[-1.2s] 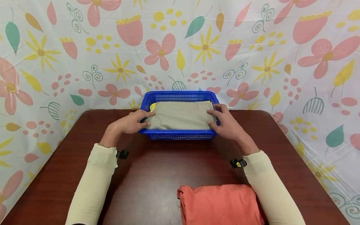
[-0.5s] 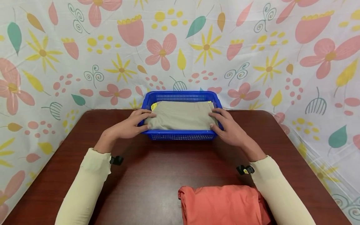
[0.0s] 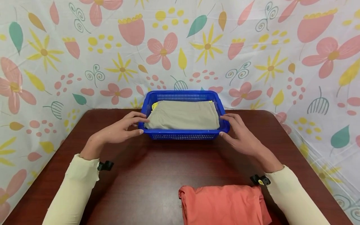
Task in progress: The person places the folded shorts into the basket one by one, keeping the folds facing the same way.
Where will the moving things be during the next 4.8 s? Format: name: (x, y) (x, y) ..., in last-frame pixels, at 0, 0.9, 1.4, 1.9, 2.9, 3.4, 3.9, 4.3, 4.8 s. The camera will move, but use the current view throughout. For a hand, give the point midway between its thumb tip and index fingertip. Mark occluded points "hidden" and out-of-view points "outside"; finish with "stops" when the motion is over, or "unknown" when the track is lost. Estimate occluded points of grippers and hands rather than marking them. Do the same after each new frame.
folded coral-orange shorts: (224, 209) (224, 209) (224, 209) (224, 209) (224, 210) (221, 212) (218, 213) (217, 215) (215, 216)
left hand: (151, 127) (165, 156) (179, 171) (189, 179) (194, 195) (189, 201) (184, 198) (187, 200) (196, 205)
right hand: (227, 125) (235, 151) (238, 162) (237, 172) (238, 191) (237, 196) (232, 201) (234, 206) (231, 208)

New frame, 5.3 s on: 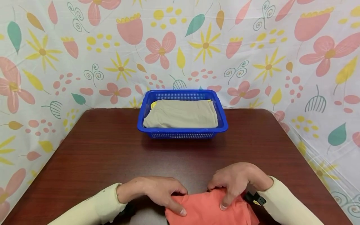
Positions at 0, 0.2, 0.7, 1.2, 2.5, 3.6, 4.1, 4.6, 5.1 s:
folded coral-orange shorts: (211, 215) (210, 215) (205, 213) (202, 210) (199, 202) (197, 198) (196, 195) (195, 191) (194, 188)
left hand: (190, 211) (188, 210) (191, 206) (190, 203) (188, 189) (186, 182) (185, 178) (181, 172) (180, 170)
right hand: (225, 205) (223, 205) (219, 199) (217, 194) (215, 183) (215, 178) (213, 176) (212, 172) (211, 167)

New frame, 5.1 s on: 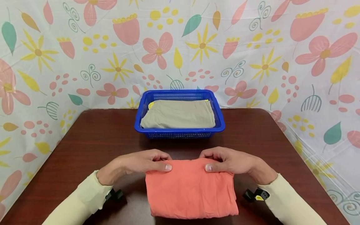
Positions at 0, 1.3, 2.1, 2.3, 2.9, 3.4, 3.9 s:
folded coral-orange shorts: (191, 188) (192, 162) (192, 147) (191, 142) (192, 127) (189, 123) (186, 116)
left hand: (178, 170) (177, 144) (176, 129) (177, 124) (175, 113) (171, 109) (168, 103)
right hand: (208, 167) (213, 144) (214, 128) (214, 121) (215, 106) (213, 104) (211, 102)

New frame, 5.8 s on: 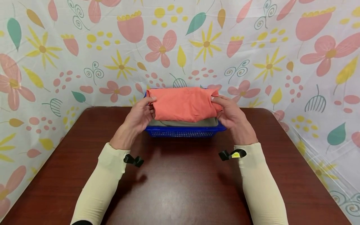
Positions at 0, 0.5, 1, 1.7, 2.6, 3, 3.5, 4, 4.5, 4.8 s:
folded coral-orange shorts: (184, 104) (183, 103) (183, 103) (183, 110) stops
left hand: (162, 98) (161, 96) (162, 99) (165, 103) (165, 105) (165, 106) stops
right hand: (215, 95) (214, 95) (214, 95) (212, 101) (212, 102) (210, 105) (210, 107) stops

